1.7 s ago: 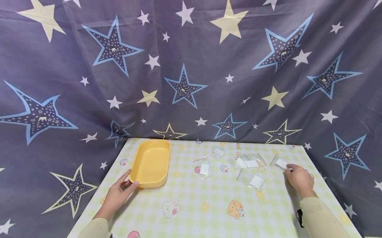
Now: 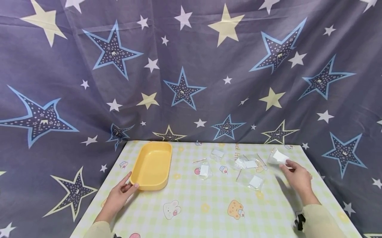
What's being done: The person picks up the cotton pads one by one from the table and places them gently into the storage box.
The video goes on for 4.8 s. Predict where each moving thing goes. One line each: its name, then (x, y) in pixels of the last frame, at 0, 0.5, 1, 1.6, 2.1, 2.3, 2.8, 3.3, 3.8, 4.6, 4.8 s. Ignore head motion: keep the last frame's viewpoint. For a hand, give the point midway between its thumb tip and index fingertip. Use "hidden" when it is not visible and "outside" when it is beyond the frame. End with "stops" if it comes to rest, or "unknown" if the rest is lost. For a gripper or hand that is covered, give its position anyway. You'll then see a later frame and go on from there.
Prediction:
white cotton pad in clear bag: (279, 157) (271, 156) (262, 155) (243, 154) (225, 155) (216, 154) (193, 157) (174, 163) (167, 167) (161, 170) (160, 171)
right hand: (278, 161) (270, 161) (261, 161) (243, 159) (224, 158) (215, 157) (193, 159) (176, 164) (169, 168) (162, 171) (161, 173)

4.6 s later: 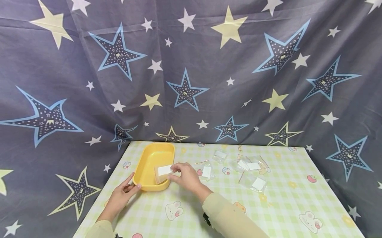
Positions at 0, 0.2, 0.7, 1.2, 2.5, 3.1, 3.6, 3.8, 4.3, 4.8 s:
right hand: (165, 172) (164, 173) (160, 176) (159, 179) (158, 181) (158, 181) (161, 181) (163, 182) (179, 185) (198, 188)

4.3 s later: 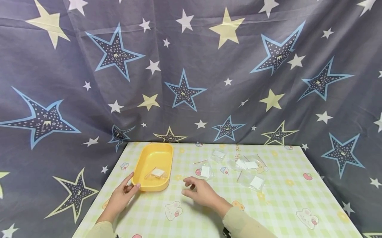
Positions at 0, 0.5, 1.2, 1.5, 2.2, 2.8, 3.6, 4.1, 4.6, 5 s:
right hand: (178, 185) (197, 187) (215, 183) (222, 182) (237, 180) (243, 177) (245, 177) (249, 178) (252, 183) (252, 184)

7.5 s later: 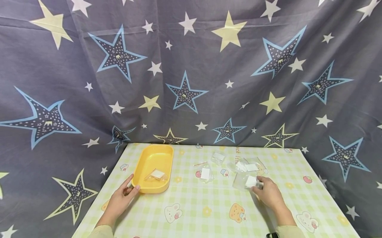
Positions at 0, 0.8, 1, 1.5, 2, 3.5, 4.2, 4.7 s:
white cotton pad in clear bag: (250, 182) (248, 179) (246, 178) (240, 177) (230, 174) (167, 165) (160, 169) (162, 167)
right hand: (250, 181) (247, 179) (246, 179) (240, 178) (230, 174) (167, 163) (158, 171) (169, 171)

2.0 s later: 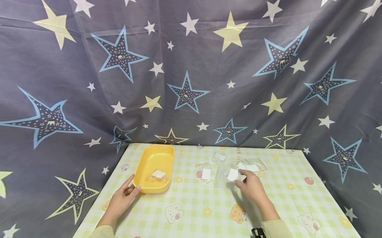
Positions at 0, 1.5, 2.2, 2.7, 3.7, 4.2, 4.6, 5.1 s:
white cotton pad in clear bag: (232, 175) (168, 165) (161, 169) stops
right hand: (232, 175) (168, 163) (159, 171) (170, 171) (201, 175) stops

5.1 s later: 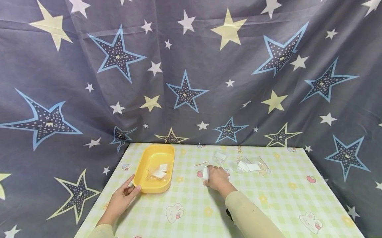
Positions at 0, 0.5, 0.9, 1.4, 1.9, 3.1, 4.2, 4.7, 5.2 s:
white cotton pad in clear bag: (205, 173) (205, 173) (207, 173) (208, 174) (208, 173) (174, 164) (156, 180) stops
right hand: (201, 174) (201, 174) (202, 173) (204, 173) (204, 175) (172, 166) (160, 172) (180, 166) (217, 156)

